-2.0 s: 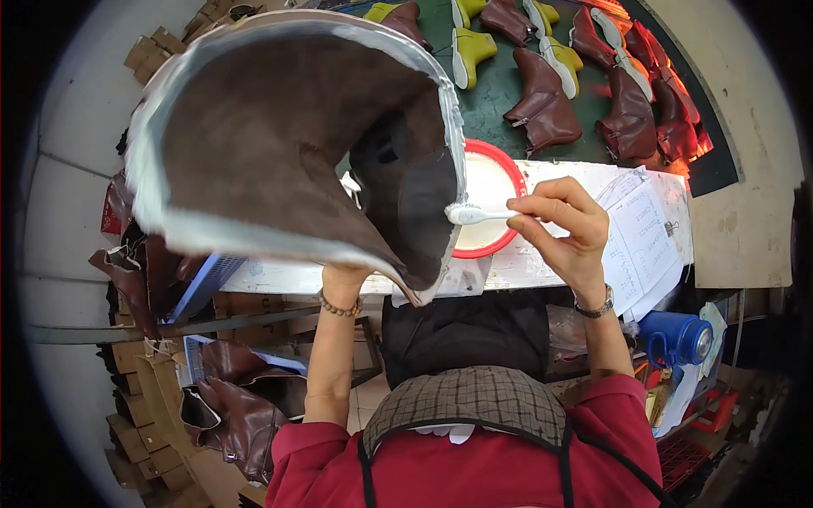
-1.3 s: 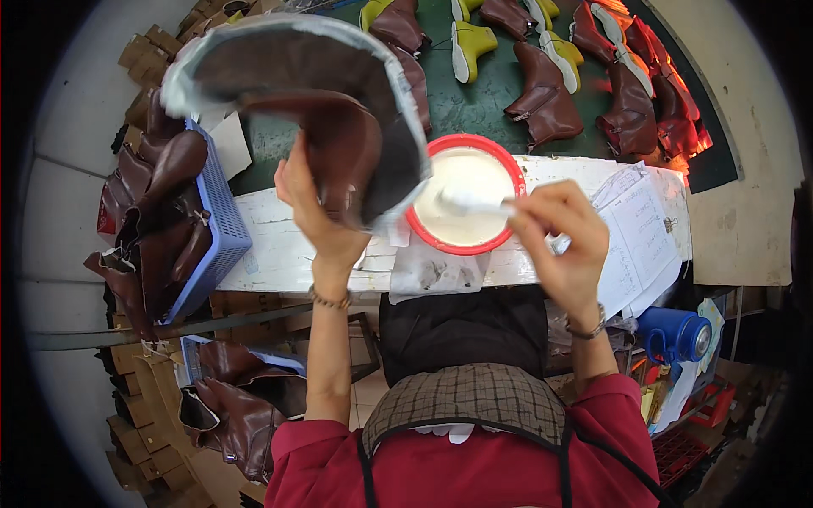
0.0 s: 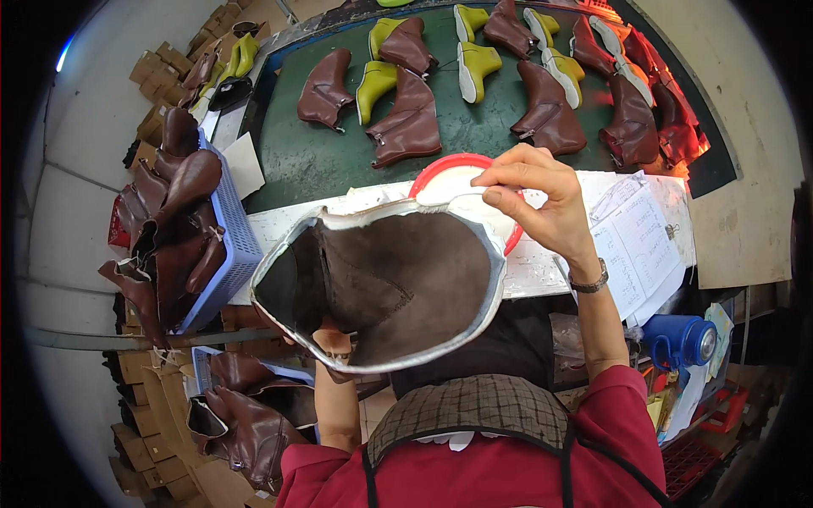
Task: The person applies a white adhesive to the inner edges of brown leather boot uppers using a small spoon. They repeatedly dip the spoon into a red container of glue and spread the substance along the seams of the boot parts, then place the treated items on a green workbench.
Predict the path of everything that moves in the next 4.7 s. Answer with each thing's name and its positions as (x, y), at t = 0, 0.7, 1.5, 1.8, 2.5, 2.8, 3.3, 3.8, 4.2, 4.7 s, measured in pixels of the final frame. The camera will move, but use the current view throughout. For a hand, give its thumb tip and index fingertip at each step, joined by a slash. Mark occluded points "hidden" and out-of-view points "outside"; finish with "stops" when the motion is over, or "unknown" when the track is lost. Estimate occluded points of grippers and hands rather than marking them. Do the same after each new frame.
white and purple glue brush: (483, 193) (499, 204) (479, 193) (466, 192) (492, 204) (535, 172) (562, 192) stops
brown leather boot upper: hidden hidden hidden hidden hidden hidden (291, 143) (305, 139) (302, 137) (323, 135)
right hand: (488, 199)/(487, 186) (505, 209)/(506, 192) (493, 196)/(488, 185) (486, 195)/(480, 179) (496, 209)/(494, 192) (538, 188)/(535, 179) (563, 197)/(559, 198) stops

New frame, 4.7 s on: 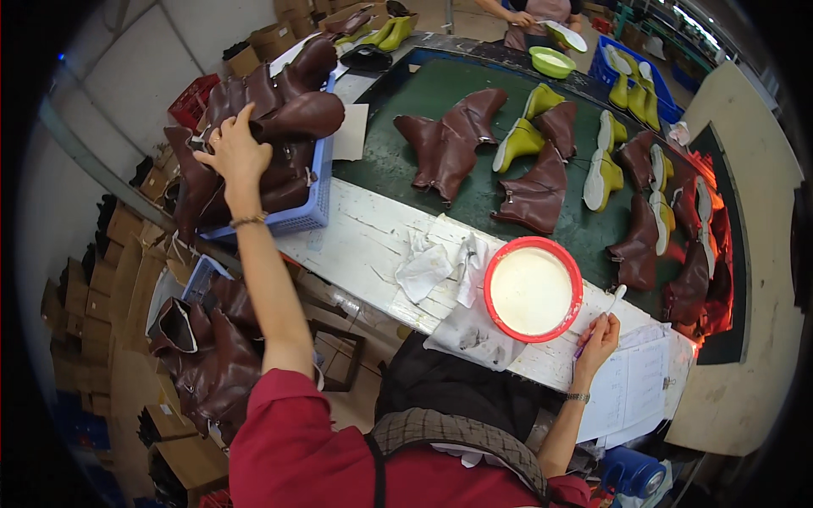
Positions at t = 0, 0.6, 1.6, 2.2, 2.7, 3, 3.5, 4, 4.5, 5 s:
white and purple glue brush: (606, 314) (588, 307) (577, 301) (541, 308) (571, 305) (572, 318) (569, 308) (578, 259) (540, 318) (574, 303)
brown leather boot upper: (295, 119) (350, 170) (432, 289) (444, 269) (409, 236) (410, 257) (432, 233) (481, 250) (474, 185) (442, 205)
left hand: (256, 143)/(249, 106) (313, 193)/(294, 160) (429, 270)/(436, 253) (438, 254)/(440, 244) (419, 242)/(395, 200) (406, 316)/(393, 240) (412, 293)/(420, 243) (457, 318)/(463, 273) (480, 258)/(464, 217) (416, 255)/(414, 234)
right hand: (604, 315)/(601, 314) (594, 315)/(594, 310) (578, 307)/(583, 297) (544, 312)/(550, 303) (571, 310)/(576, 305) (574, 325)/(578, 323) (570, 319)/(574, 310) (580, 273)/(587, 263) (546, 324)/(552, 314) (576, 309)/(579, 307)

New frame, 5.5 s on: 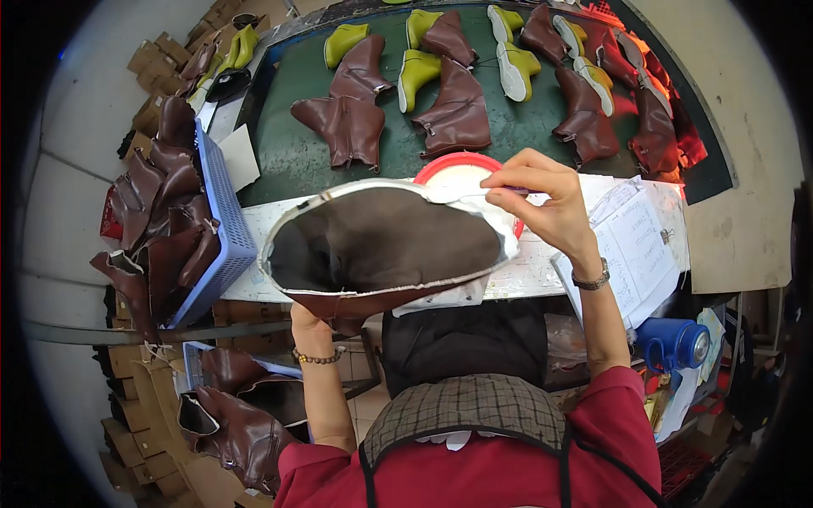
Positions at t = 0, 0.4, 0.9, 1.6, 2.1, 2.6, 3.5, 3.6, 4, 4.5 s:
white and purple glue brush: (483, 193) (485, 196) (467, 196) (496, 198) (512, 209) (556, 191) stops
brown leather boot upper: (385, 251) (411, 264) (449, 274) (403, 262) (379, 226) (295, 175) (301, 83) (303, 78) stops
brown leather boot upper: (198, 419) (198, 419) (198, 419) (198, 419) (198, 419) (198, 419) (198, 419) (198, 419) (198, 419) (155, 422)
left hand: (311, 278)/(318, 255) (335, 270)/(338, 245) (384, 314)/(383, 301) (333, 276)/(333, 245) (334, 266)/(316, 240) (307, 220)/(304, 219) (297, 100)/(279, 106) (309, 100)/(291, 97) (201, 320)/(181, 298) (164, 448)/(150, 451)
right hand: (498, 196)/(497, 184) (499, 196)/(494, 187) (489, 195)/(484, 185) (504, 202)/(502, 191) (524, 211)/(524, 202) (557, 196)/(551, 198) (567, 205)/(563, 206) (570, 203)/(566, 207) (560, 191)/(557, 197) (558, 196)/(555, 194)

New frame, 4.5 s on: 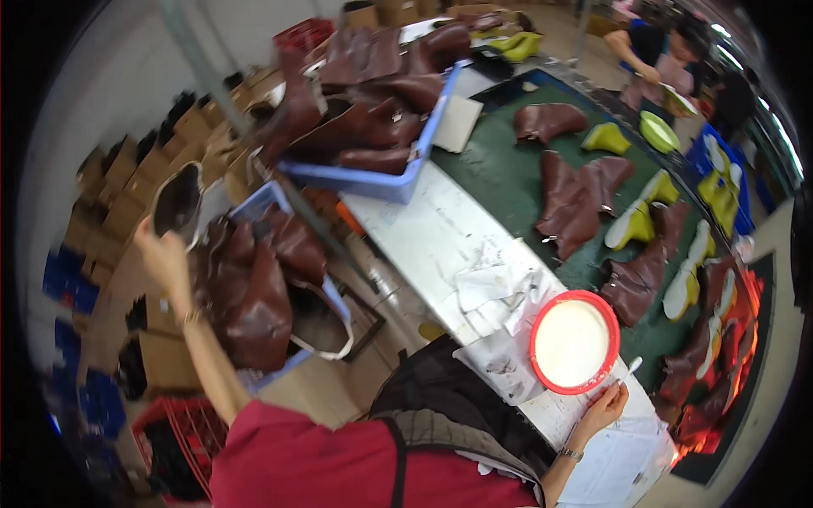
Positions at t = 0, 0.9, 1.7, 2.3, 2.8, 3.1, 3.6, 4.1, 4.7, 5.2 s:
white and purple glue brush: (620, 384) (618, 376) (596, 379) (603, 384) stops
brown leather boot upper: (178, 210) (470, 252) (495, 302) (452, 260) stops
left hand: (160, 234)/(145, 220) (528, 209)/(528, 163) (519, 289)/(525, 267) (464, 352)/(479, 337) (412, 438)/(435, 428) (415, 446)/(435, 437) (459, 446)/(441, 443) (477, 445)/(457, 440) (427, 435)/(450, 429) (412, 452)/(426, 454)
right hand: (617, 383)/(615, 380) (612, 382)/(610, 379) (597, 389)/(598, 386) (485, 464)/(490, 458) (450, 485)/(464, 467) (446, 488)/(458, 467) (460, 466)/(469, 453) (466, 472)/(479, 462) (466, 429)/(471, 428) (467, 432)/(478, 429)

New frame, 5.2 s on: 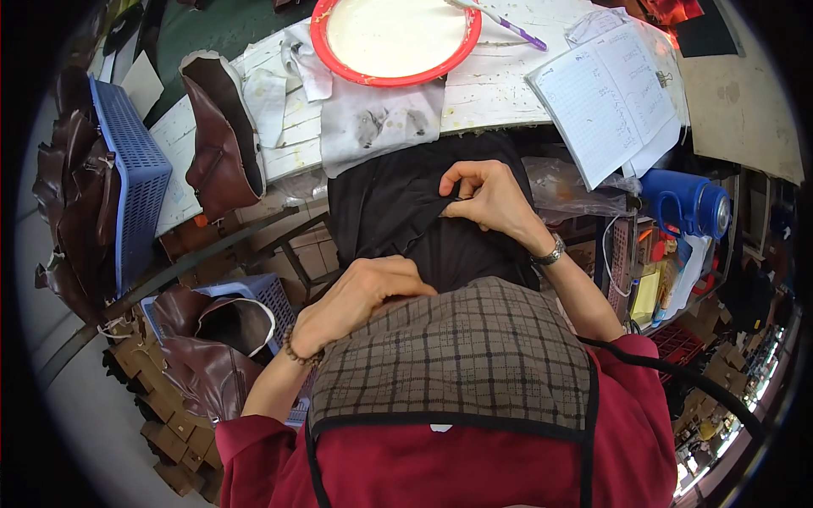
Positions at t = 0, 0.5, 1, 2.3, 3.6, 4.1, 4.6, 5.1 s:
white and purple glue brush: (500, 20) (500, 20) (500, 20) (500, 20) (482, 30) (410, 4) (398, 3) (470, 19)
brown leather boot upper: (224, 140) (224, 140) (224, 140) (224, 140) (220, 129) (329, 159) (259, 109) (220, 89)
left hand: (420, 301)/(434, 286) (395, 266)/(397, 239) (403, 196)/(397, 192) (382, 282)/(387, 257) (206, 138)/(179, 120) (300, 133)/(305, 103) (234, 90)/(237, 69) (231, 77)/(185, 78)
right hand: (448, 212)/(452, 197) (486, 256)/(494, 233) (486, 171)/(489, 170) (479, 199)/(498, 205) (501, 37)/(504, 27) (431, 3)/outside (409, 11)/outside (484, 18)/(487, 12)

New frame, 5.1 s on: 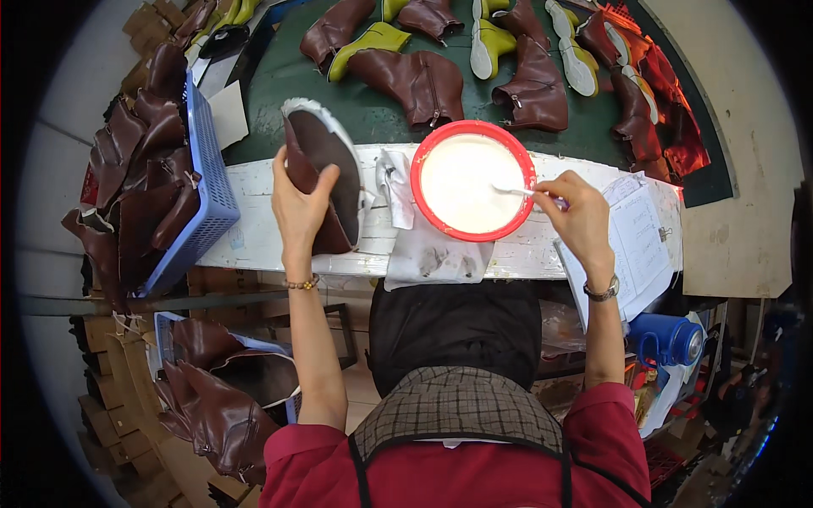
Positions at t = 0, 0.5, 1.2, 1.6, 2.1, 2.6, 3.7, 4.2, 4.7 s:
white and purple glue brush: (528, 193) (531, 194) (548, 200) (556, 205) (548, 204) (539, 152) (522, 188) (513, 143) (486, 139)
brown leather boot upper: (323, 178) (334, 202) (324, 172) (384, 167) (407, 178) (452, 206) (350, 125) (384, 207) (427, 227)
left hand: (335, 173)/(291, 147) (336, 277)/(297, 197) (337, 249)/(288, 174) (409, 273)/(331, 184) (400, 245)/(356, 195) (409, 258)/(396, 221) (355, 196)/(308, 150) (328, 279)/(333, 252) (362, 296)/(367, 287)
right hand: (538, 195)/(541, 188) (541, 199)/(543, 194) (545, 209)/(551, 193) (390, 297)/(375, 239) (551, 218)/(551, 197) (540, 165)/(538, 151) (529, 202)/(528, 193) (524, 151)/(521, 137) (506, 146)/(500, 131)

